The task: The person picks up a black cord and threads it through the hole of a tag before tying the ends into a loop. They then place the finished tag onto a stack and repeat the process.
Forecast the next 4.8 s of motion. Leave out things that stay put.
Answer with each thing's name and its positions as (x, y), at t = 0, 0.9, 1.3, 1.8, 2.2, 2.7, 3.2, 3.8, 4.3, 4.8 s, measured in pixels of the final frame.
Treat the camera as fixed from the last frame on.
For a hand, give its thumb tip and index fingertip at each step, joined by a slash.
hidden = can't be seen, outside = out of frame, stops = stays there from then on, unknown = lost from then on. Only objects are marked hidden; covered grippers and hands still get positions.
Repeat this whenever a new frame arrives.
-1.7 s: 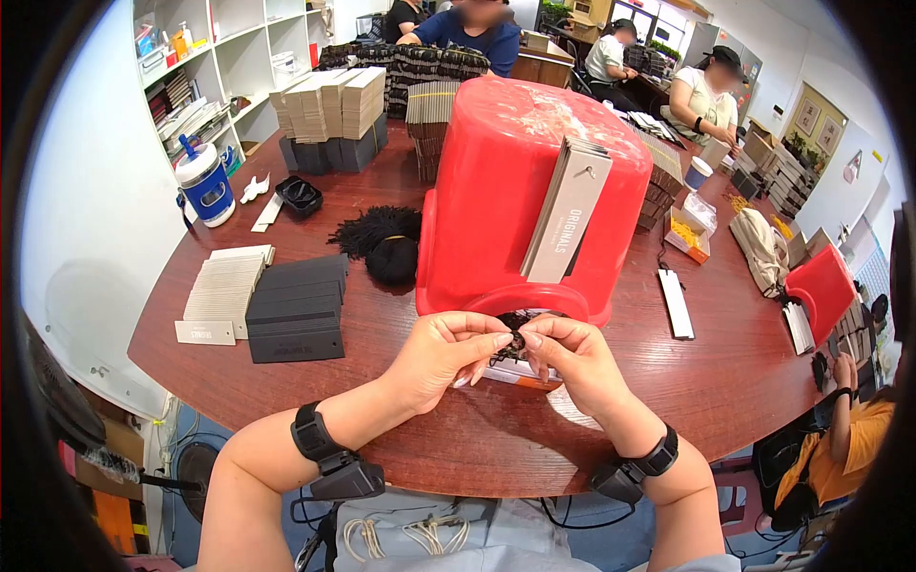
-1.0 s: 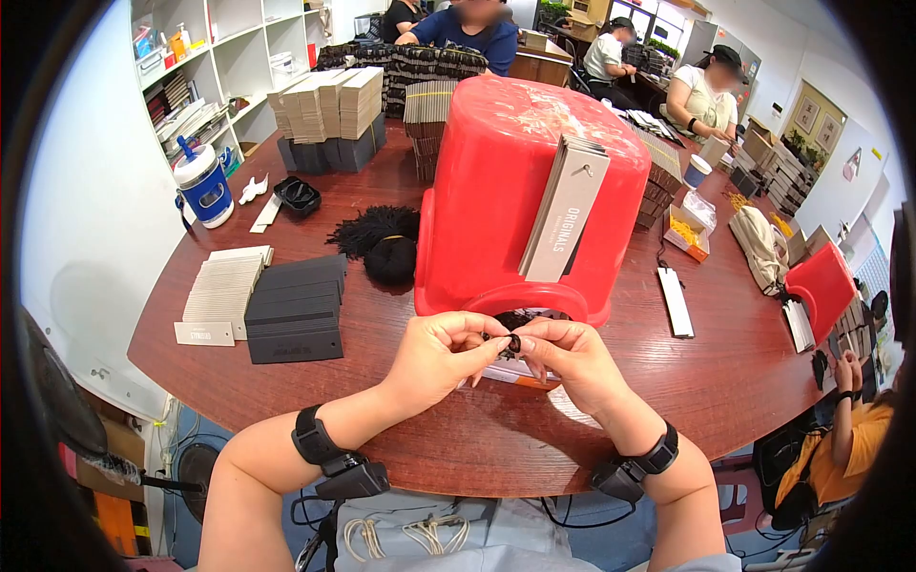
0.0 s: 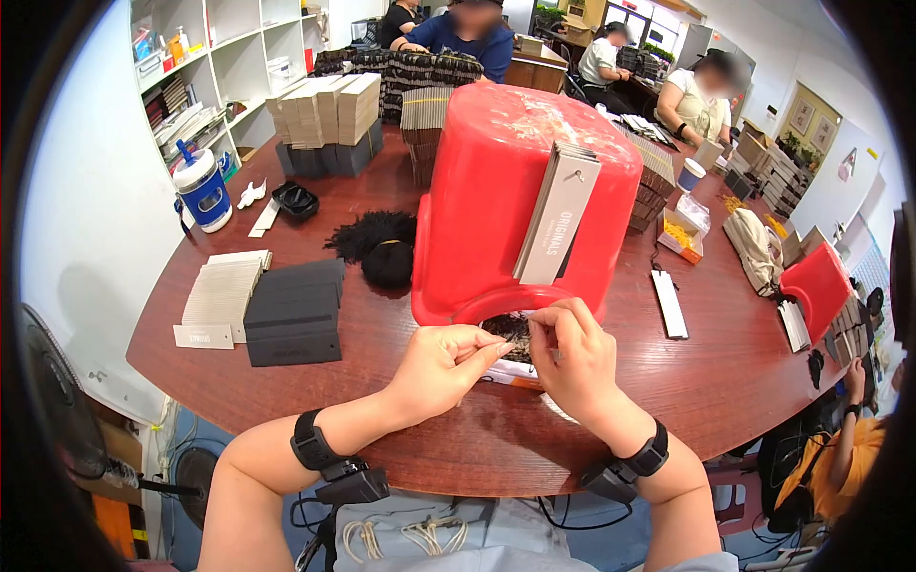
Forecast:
black cord: (521, 333) (614, 261) (608, 230) (599, 193) (585, 199) (602, 248) (611, 221) (631, 230) (616, 291) (560, 215)
grey ORIGINALS hang tag: (561, 219) (561, 219) (562, 225) (556, 232) (550, 235) (550, 257) (514, 277) (522, 327) (496, 336) (535, 315)
left hand: (508, 344)/(513, 347) (553, 221)/(544, 196) (566, 193)/(545, 153) (564, 200)/(549, 181) (555, 210)/(550, 197) (540, 254)/(553, 239) (523, 259)/(535, 246) (543, 292)/(552, 273) (515, 312)/(528, 300) (544, 275)/(549, 264)
right hand: (537, 327)/(541, 320) (612, 232)/(599, 248) unknown

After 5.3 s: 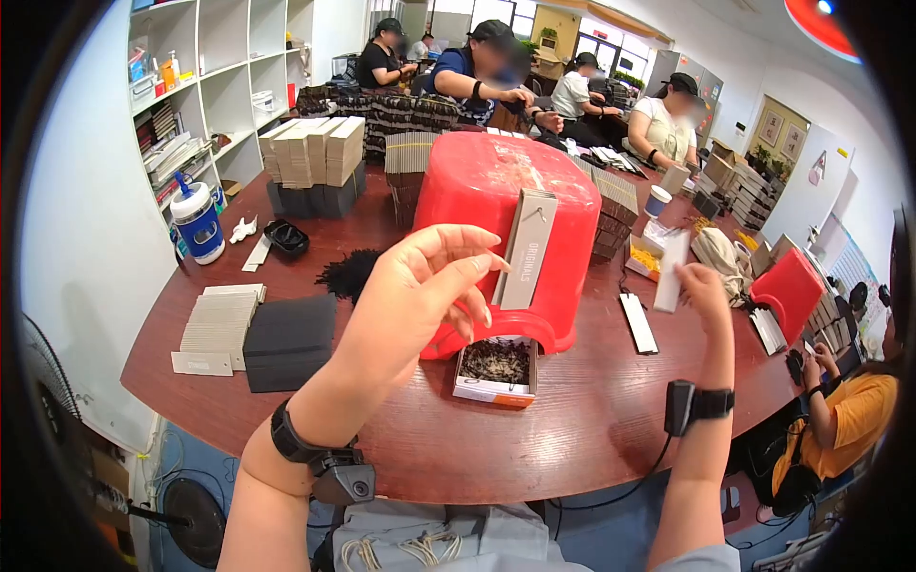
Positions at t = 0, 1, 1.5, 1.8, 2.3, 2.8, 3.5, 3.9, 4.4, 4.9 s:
grey ORIGINALS hang tag: (671, 270) (641, 323) stops
black cord: hidden hidden hidden hidden hidden hidden (394, 398) (417, 379) (452, 338) (520, 337)
bundle of black cords: (348, 275) (348, 275) (366, 279) (364, 288) (362, 302) (362, 305) (373, 316) stops
left hand: (484, 259)/(495, 244) (476, 293)/(474, 290) (374, 315)/(369, 302) (371, 319)/(367, 309) (366, 337)/(368, 332) (358, 330)/(397, 315) (404, 326)/(389, 367) (402, 338)/(415, 344) (454, 351)/(472, 353) (503, 349)/(517, 340)
right hand: (677, 265)/(675, 280) (501, 383)/(496, 369) (498, 370)/(499, 361) (439, 362)/(443, 355) (385, 347)/(396, 343) (392, 341)/(403, 340) (441, 376)/(447, 380) (440, 404)/(443, 400) (485, 400)/(494, 386) (539, 350)/(535, 333)

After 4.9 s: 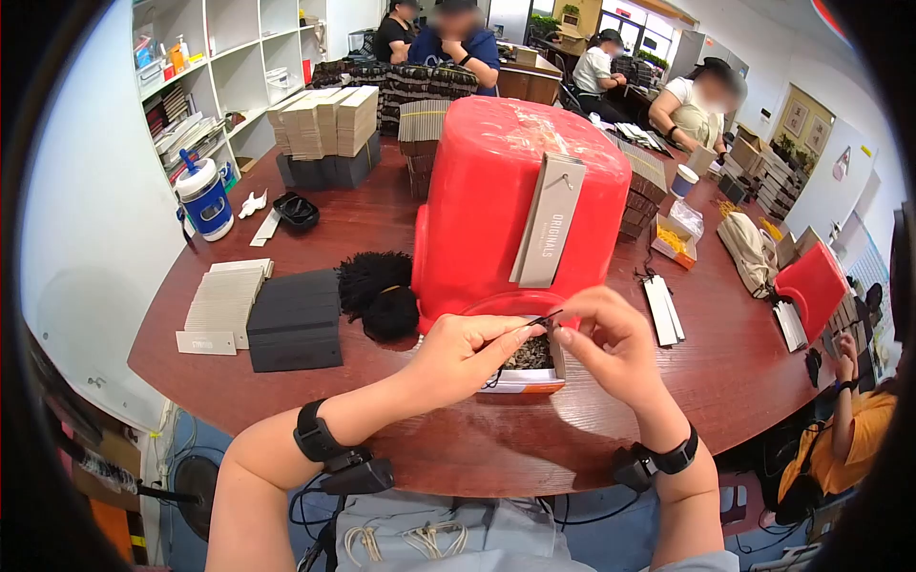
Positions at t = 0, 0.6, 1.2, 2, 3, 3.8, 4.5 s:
black cord: (541, 320) (526, 342) (531, 334) (515, 317) (525, 337) (526, 337) (524, 329)
left hand: (521, 333)/(537, 323) (514, 353)/(524, 346) (514, 348)/(527, 340) (499, 327)/(514, 327) (506, 344)/(513, 348) (508, 340)/(518, 342) (508, 340)/(514, 329)
right hand: (561, 336)/(558, 316) (542, 346)/(542, 338) (550, 334)/(548, 332) (540, 333)/(545, 333) (549, 331)/(559, 324) (548, 334)/(559, 331) (539, 341)/(553, 334)

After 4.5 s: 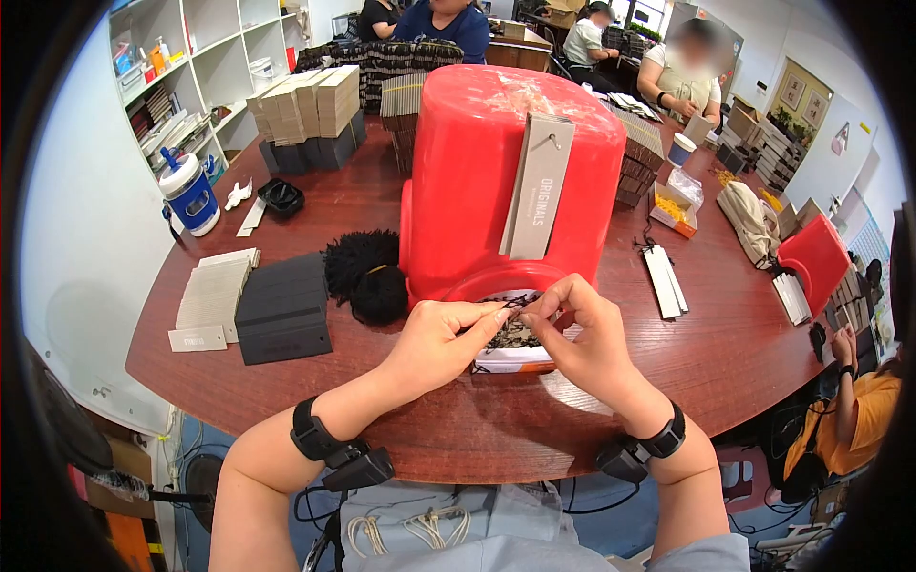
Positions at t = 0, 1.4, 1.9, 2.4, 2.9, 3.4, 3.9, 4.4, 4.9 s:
black cord: (517, 305) (493, 382) (522, 317) (511, 335) (525, 354) (515, 350) (496, 335) (509, 337) (512, 321)
left hand: (499, 317)/(506, 305) (516, 332)/(534, 346) (517, 332)/(530, 341) (509, 339)/(516, 311) (515, 355)/(527, 344) (511, 336)/(522, 331) (506, 335)/(509, 325) (501, 321)/(513, 320) (499, 321)/(507, 310)
right hand: (534, 317)/(548, 309) (541, 324)/(545, 320) (552, 298)/(571, 290) (538, 318)/(565, 309) (530, 329)/(557, 319) (545, 333)/(545, 289) (522, 333)/(531, 321) (531, 324)/(532, 306) (521, 323)/(508, 320)

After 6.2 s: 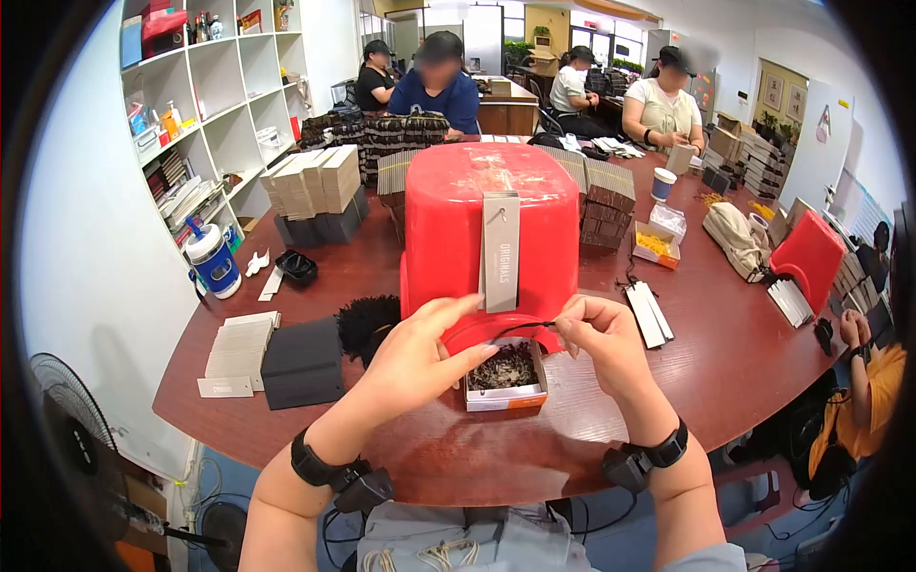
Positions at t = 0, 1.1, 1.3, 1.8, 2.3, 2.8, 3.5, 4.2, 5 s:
black cord: (524, 327) (532, 350) (528, 354) (518, 344) (512, 400) (503, 390) (540, 321) (523, 264) (535, 290)
left hand: (479, 361)/(478, 308) (514, 362)/(524, 344) (516, 366)/(519, 351) (505, 341)/(512, 337) (524, 370)/(530, 370) (511, 349)/(519, 348) (498, 341)/(503, 339) (481, 276)/(482, 270) (497, 255)/(501, 265)
right hand: (560, 322)/(561, 332) (540, 351)/(544, 355) (538, 353)/(541, 358) (521, 357)/(522, 360) (543, 393)/(546, 387) (528, 355)/(523, 347) (608, 308)/(593, 299) (543, 269)/(545, 264) (546, 279)/(548, 275)

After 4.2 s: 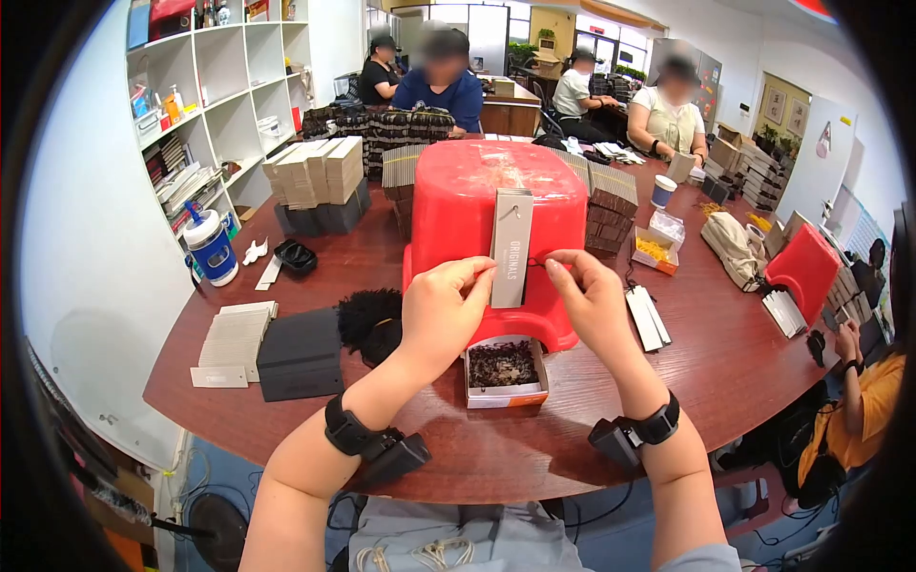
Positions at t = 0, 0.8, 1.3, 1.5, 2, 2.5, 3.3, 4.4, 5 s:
black cord: (532, 262) (543, 288) (522, 238) (526, 248) (525, 234) (541, 258) (546, 249) (571, 257) (464, 187)
grey ORIGINALS hang tag: (511, 250) (516, 258) (509, 257) (511, 257) (513, 259) (509, 261) (482, 307) (464, 321) (463, 278)
left hand: (491, 272)/(492, 267) (509, 252)/(511, 262) (503, 254)/(504, 259) (502, 252)/(503, 257) (507, 259)/(505, 253) (503, 257)/(506, 234) (475, 303)/(490, 281) (466, 320)/(486, 294) (460, 268)/(479, 237)
right hand: (552, 268)/(553, 264) (555, 278)/(556, 274) (543, 251)/(537, 236) (549, 263)/(541, 244) (545, 256)/(538, 242) (542, 250)/(532, 241) (602, 210)/(591, 214) (679, 215)/(679, 183) (625, 200)/(598, 183)

